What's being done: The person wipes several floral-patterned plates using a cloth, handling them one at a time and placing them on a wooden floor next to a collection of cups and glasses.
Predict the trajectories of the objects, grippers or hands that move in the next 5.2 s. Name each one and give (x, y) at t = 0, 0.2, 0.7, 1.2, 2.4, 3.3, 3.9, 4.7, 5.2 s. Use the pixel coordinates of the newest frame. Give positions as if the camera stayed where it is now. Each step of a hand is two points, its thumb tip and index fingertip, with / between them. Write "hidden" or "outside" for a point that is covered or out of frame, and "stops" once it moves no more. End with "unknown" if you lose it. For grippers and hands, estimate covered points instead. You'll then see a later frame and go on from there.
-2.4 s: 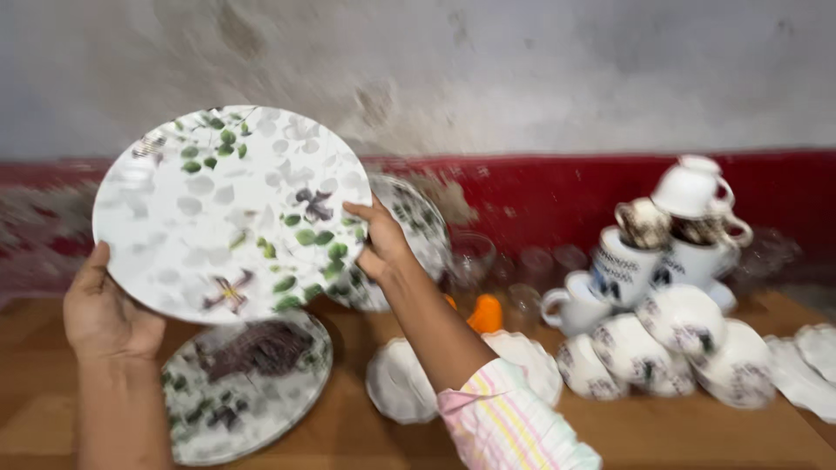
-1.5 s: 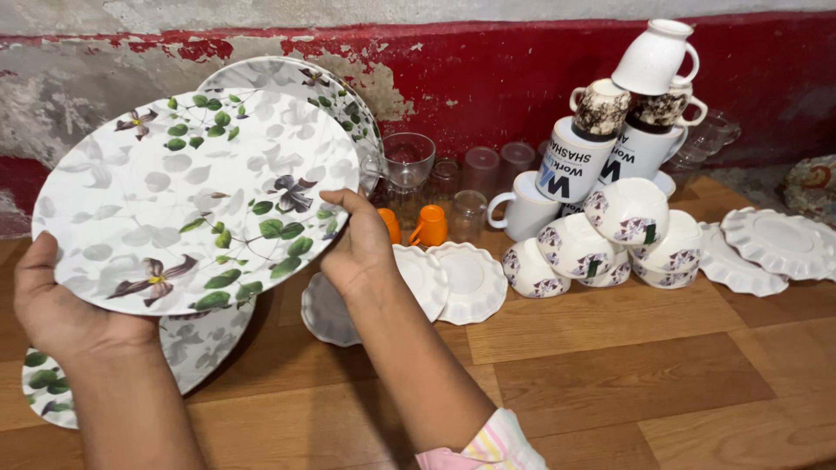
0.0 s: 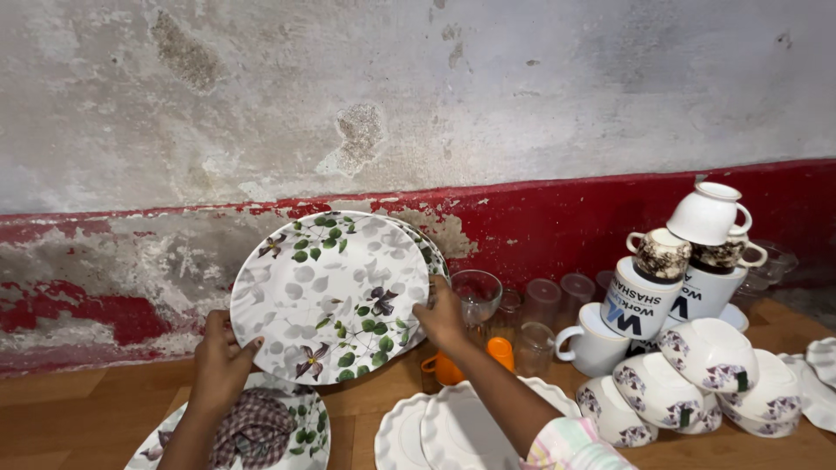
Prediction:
large floral plate: (329, 298) (328, 297) (326, 303) (325, 312) (354, 297) (360, 293) (360, 296) (368, 297) (368, 297)
left hand: (259, 340)/(240, 321) (258, 337)/(240, 323) (253, 333)/(237, 323) (260, 338)/(241, 328) (287, 308)/(274, 287) (300, 304)/(286, 269) (305, 301)/(256, 278) (251, 433)/(299, 353) outside/(273, 373)
right hand: (417, 307)/(427, 281) (413, 306)/(423, 281) (399, 319)/(420, 294) (393, 336)/(429, 305) (370, 361)/(413, 323) (370, 372)/(407, 337) (377, 338)/(387, 334) (470, 380)/(435, 346) (418, 388)/(380, 359)

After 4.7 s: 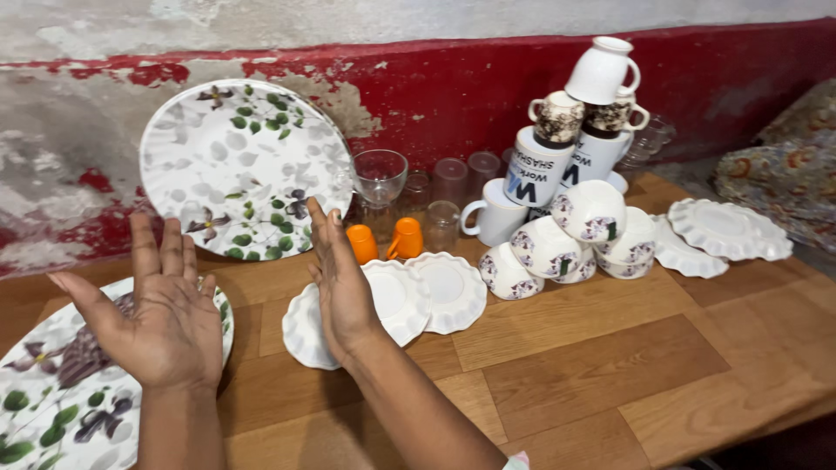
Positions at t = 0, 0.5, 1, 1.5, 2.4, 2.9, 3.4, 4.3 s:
large floral plate: (98, 379) (98, 379) (98, 379) (119, 374) (119, 371) (86, 372) outside outside
checkered cloth: (91, 342) (91, 342) (91, 342) (109, 327) (112, 350) (74, 357) outside outside
left hand: (66, 285)/(149, 218) outside/(108, 234) outside (81, 402)/outside (31, 423)/outside outside outside outside
right hand: (342, 221)/(313, 201) (284, 232)/(250, 216) (160, 311)/(179, 283) (144, 375)/(131, 315) (150, 375)/(156, 332) (125, 386)/(95, 307) outside outside

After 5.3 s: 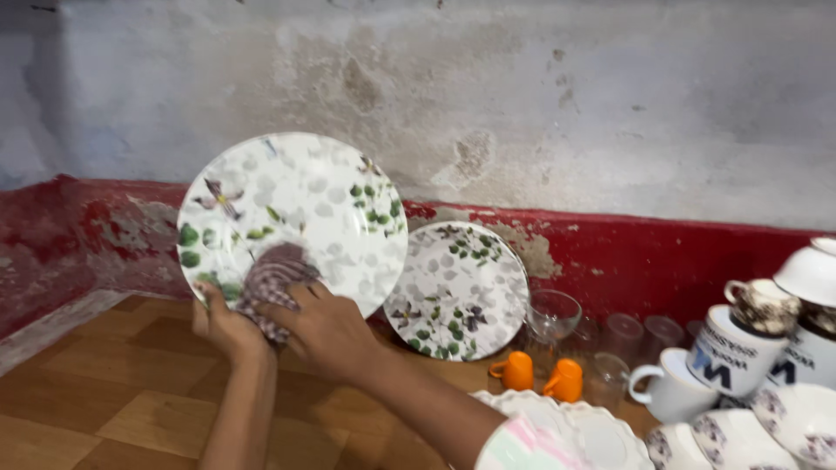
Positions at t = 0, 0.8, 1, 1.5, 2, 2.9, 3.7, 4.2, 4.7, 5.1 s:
large floral plate: (293, 235) (331, 263) (294, 257) (299, 233) (271, 226) (278, 253) (281, 238) (275, 237) (274, 237) (278, 247)
checkered cloth: (276, 287) (276, 231) (364, 209) (318, 174) (250, 307) (339, 183) (303, 164) (328, 146) (364, 112) (309, 260)
left hand: (201, 278)/(213, 266) (228, 284)/(244, 275) (193, 279)/(217, 273) (200, 259)/(216, 259) (177, 294)/(204, 284) (184, 275)/(202, 274) (199, 234)/(218, 242) (190, 238)/(211, 245) (192, 230)/(212, 253) (197, 244)/(216, 255)
right hand: (296, 335)/(271, 300) (343, 261)/(311, 243) (397, 250)/(376, 221) (354, 211)/(334, 186) (304, 332)/(270, 321) (358, 243)/(354, 202) (313, 244)/(317, 185) (326, 229)/(323, 195) (347, 209)/(367, 169) (347, 263)/(333, 243)

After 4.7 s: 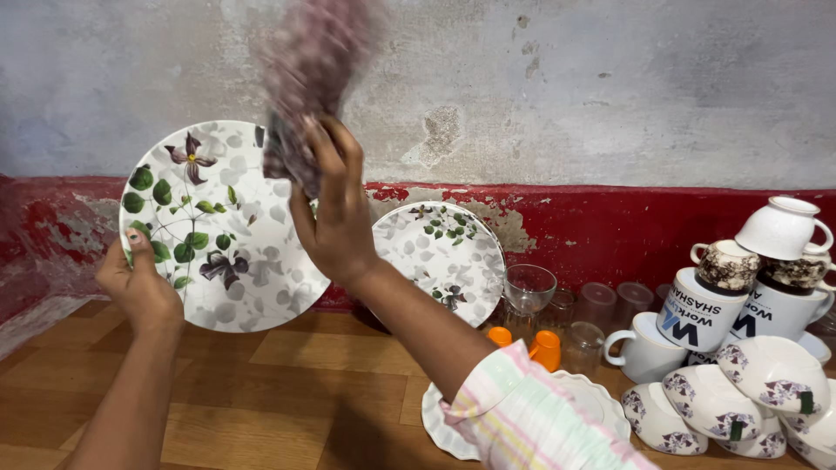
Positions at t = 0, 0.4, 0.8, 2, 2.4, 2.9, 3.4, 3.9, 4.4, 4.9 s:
large floral plate: (230, 226) (236, 236) (233, 241) (237, 245) (243, 240) (239, 244) (238, 240) (250, 244) (247, 243) (217, 231)
checkered cloth: (311, 81) (267, 248) (404, 327) (343, 345) (260, 318) (275, 202) (236, 226) (252, 244) (328, 231) (385, 221)
left hand: (134, 222)/(162, 247) (142, 238)/(167, 249) (137, 239)/(161, 245) (148, 238)/(167, 247) (150, 238)/(172, 246) (145, 246)/(164, 249) (138, 243)/(164, 257) (124, 240)/(170, 233) (154, 293)/(193, 295) (90, 268)/(125, 273)
right hand: (301, 189)/(318, 144) (309, 248)/(292, 228) (379, 311)/(372, 305) (334, 304)/(308, 312) (300, 330)/(302, 340) (289, 243)/(273, 245) (272, 301)/(260, 286) (266, 302)/(242, 273) (304, 225)/(319, 206) (367, 207)/(374, 209)

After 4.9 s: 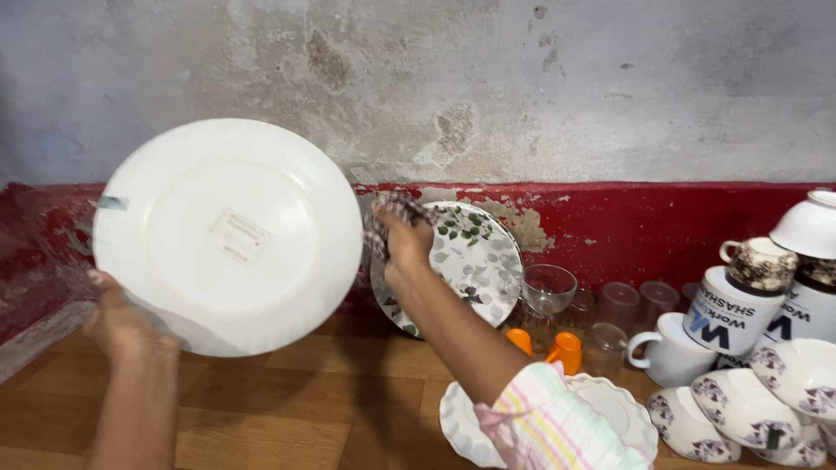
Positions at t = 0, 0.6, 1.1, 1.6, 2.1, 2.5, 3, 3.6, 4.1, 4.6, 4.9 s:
large floral plate: (227, 236) (230, 256) (246, 270) (263, 281) (265, 276) (255, 286) (257, 282) (260, 280) (255, 277) (252, 291) (271, 305)
checkered cloth: (396, 222) (367, 391) (349, 359) (283, 261) (325, 187) (293, 203) (376, 300) (303, 252) (339, 334) (258, 314) (300, 347)
left hand: (101, 277)/(137, 280) (113, 254)/(146, 277) (137, 257)/(164, 288) (159, 257)/(175, 300) (161, 264)/(191, 282) (157, 277)/(182, 295) (153, 287)/(183, 306) (154, 286)/(185, 295) (154, 285)/(185, 294) (145, 336)/(184, 327) (166, 358)/(205, 351)
right hand: (377, 208)/(385, 210) (335, 360)/(325, 364) (341, 316)/(335, 308) (330, 274)/(333, 276) (334, 225)/(324, 219) (354, 204)/(317, 182) (381, 265)/(374, 264) (350, 239)/(323, 217) (350, 303)/(333, 307) (271, 357)/(271, 311) (315, 393)/(323, 334)

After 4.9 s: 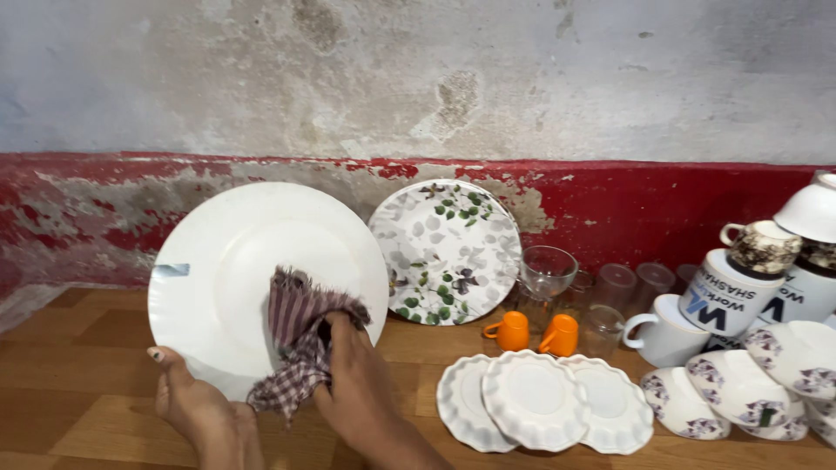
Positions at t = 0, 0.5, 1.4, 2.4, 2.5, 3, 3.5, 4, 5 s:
large floral plate: (268, 290) (309, 242) (363, 237) (341, 238) (311, 265) (248, 270) (247, 239) (159, 233) (264, 274)
checkered cloth: (303, 336) (318, 304) (311, 216) (450, 320) (408, 309) (314, 346) (222, 299) (264, 334) (372, 370)
left hand: (151, 352)/(195, 341) (192, 320)/(220, 289) (229, 281)/(266, 278) (247, 312)/(274, 316) (218, 318)/(241, 312) (134, 333)/(166, 284) (136, 323)/(170, 272) (64, 358)/(87, 294) (160, 328)/(177, 284)
right hand: (320, 385)/(328, 322) (353, 373)/(329, 318) (353, 229)/(340, 205) (436, 322)/(433, 258) (411, 329)/(421, 292) (355, 322)/(319, 295) (280, 307)/(234, 278) (335, 371)/(291, 319) (385, 340)/(354, 346)

